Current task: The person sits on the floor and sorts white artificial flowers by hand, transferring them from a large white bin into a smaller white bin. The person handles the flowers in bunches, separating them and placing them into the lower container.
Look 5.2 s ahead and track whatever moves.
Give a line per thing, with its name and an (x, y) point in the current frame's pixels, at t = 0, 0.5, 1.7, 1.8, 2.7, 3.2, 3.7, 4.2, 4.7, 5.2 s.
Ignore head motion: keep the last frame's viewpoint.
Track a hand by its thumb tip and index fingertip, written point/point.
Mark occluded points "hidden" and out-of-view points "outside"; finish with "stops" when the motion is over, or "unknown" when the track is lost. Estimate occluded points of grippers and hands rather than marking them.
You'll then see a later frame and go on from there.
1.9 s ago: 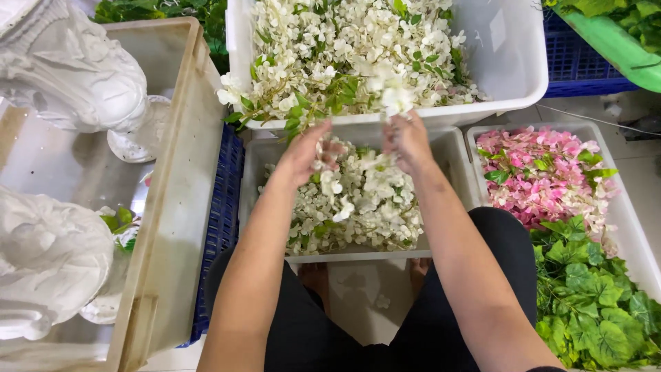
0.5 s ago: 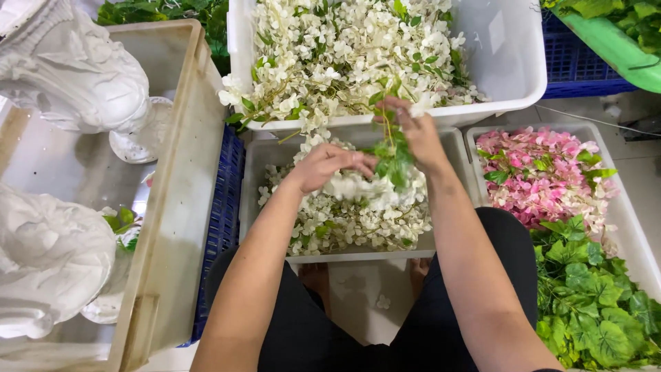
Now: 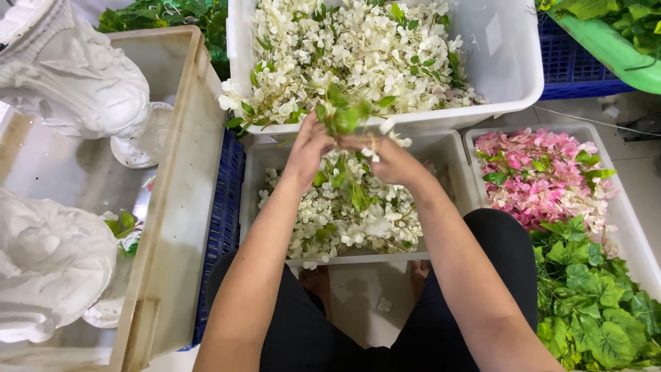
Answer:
white artificial flower sprig with green leaves: (349, 139) (320, 142) (360, 150) (360, 150) (358, 141) (366, 142) (378, 142) (384, 142) (376, 158) (356, 158)
left hand: (332, 139)/(321, 114) (303, 124)/(304, 111) (345, 140)/(351, 132) (345, 141)/(351, 133) (354, 148)/(356, 145) (357, 145)/(366, 144) (376, 167)/(369, 166) (383, 160)/(383, 148) (380, 172)/(381, 161) (340, 174)/(342, 143)
right hand: (360, 160)/(334, 142) (372, 147)/(382, 147) (360, 136)/(360, 128) (368, 134)/(367, 130) (384, 115)/(393, 115) (403, 103)/(409, 107) (398, 106)/(407, 111) (417, 110)/(420, 115) (378, 162)/(373, 110) (394, 144)/(388, 125)

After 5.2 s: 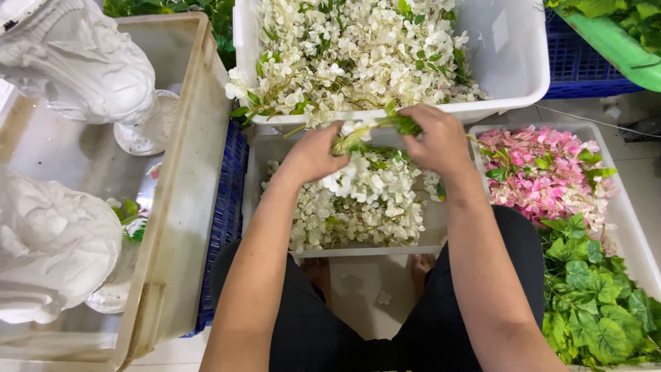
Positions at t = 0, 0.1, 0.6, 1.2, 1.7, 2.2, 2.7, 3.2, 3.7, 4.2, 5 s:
white artificial flower sprig with green leaves: (364, 150) (362, 143) (350, 121) (324, 127) (341, 140) (356, 177) (355, 186) (344, 217) (352, 233) (346, 212) (342, 226)
left hand: (347, 165)/(349, 135) (338, 155)/(338, 127) (338, 136)/(342, 127) (301, 120)/(318, 106) (300, 115)/(267, 86) (343, 179)/(351, 160) (334, 191)/(343, 174) (331, 223)/(324, 215) (331, 254)/(330, 250) (334, 234)/(324, 219) (324, 208)/(323, 219)
right hand: (401, 136)/(396, 117) (406, 125)/(406, 107) (410, 109)/(413, 106) (367, 161)/(381, 142) (405, 158)/(391, 143) (382, 183)/(376, 144) (378, 194)/(381, 173) (359, 228)/(362, 221) (369, 247)/(371, 246) (360, 229)/(355, 221) (347, 187)/(347, 186)

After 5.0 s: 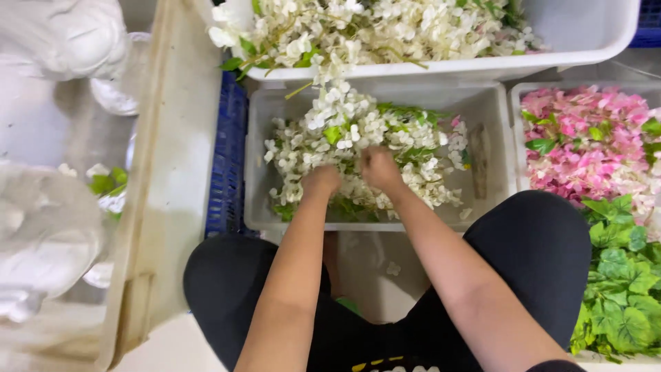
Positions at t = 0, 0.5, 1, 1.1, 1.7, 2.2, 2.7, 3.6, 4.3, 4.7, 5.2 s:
white artificial flower sprig with long stem: (333, 91) (332, 92) (368, 104) (379, 97) (358, 103) (364, 134) (347, 106) (325, 60) (341, 80) (349, 110) (331, 113)
left hand: (333, 181)/(332, 193) (349, 104)/(329, 96) (375, 106)/(366, 107) (374, 111)/(365, 117) (353, 37)/(339, 62) (381, 121)/(386, 113) (364, 118)/(337, 132) (258, 22)/(277, 24) (294, 30)/(310, 37) (348, 60)/(349, 61) (294, 49)/(316, 42)
right hand: (361, 160)/(361, 158) (342, 124)/(351, 96) (372, 103)/(375, 104) (393, 79)/(392, 82) (362, 113)/(363, 116) (380, 114)/(367, 116) (399, 71)/(391, 64) (381, 79)/(396, 46) (342, 123)/(369, 141) (335, 127)/(339, 156) (340, 185)/(344, 127)

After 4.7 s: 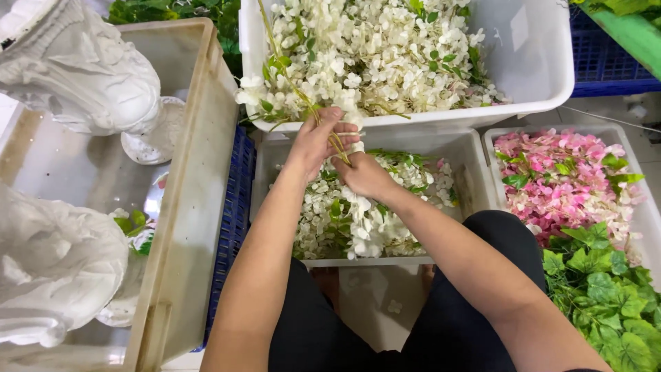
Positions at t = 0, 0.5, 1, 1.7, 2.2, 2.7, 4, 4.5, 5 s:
white artificial flower sprig with long stem: (341, 150) (325, 153) (313, 164) (324, 161) (343, 159) (330, 158) (347, 167) (354, 168) (353, 175)
left hand: (337, 111)/(338, 112) (295, 104)/(312, 98) (295, 103)/(309, 101) (307, 103)/(318, 94) (360, 147)/(341, 139) (307, 103)/(325, 106) (324, 122)/(332, 132) (333, 135)/(319, 138) (364, 160)/(357, 149)
right hand: (329, 162)/(334, 186) (336, 211)/(337, 163) (347, 216)/(348, 224) (320, 212)/(333, 203) (343, 172)/(335, 173) (337, 220)/(340, 211) (410, 202)/(415, 193) (380, 197)/(382, 195) (374, 231)/(374, 224)

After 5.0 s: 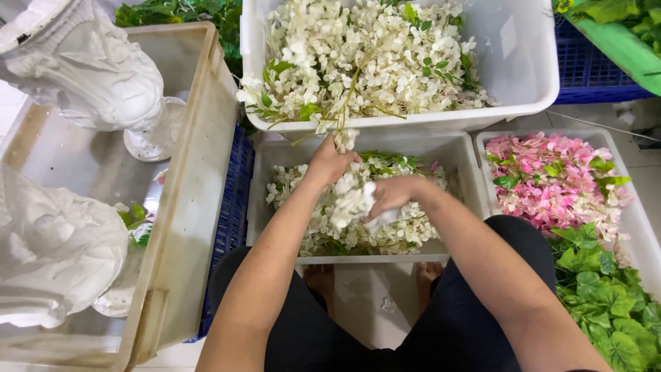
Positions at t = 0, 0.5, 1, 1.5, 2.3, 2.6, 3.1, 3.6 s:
white artificial flower sprig with long stem: (346, 170) (352, 163) (357, 159) (364, 161) (341, 151) (360, 148) (360, 151) (367, 144)
left hand: (357, 157)/(350, 147) (354, 154)/(345, 146) (342, 127)/(336, 134) (364, 131)/(353, 133) (359, 130)/(344, 121) (372, 140)/(370, 126) (352, 122)/(359, 134) (342, 121)/(348, 127)
right hand: (365, 224)/(366, 218) (349, 134)/(347, 143) (350, 153)/(345, 154) (373, 173)/(367, 174) (391, 167)/(387, 144) (379, 143)/(361, 125) (411, 108)/(395, 100) (431, 92)/(434, 85)

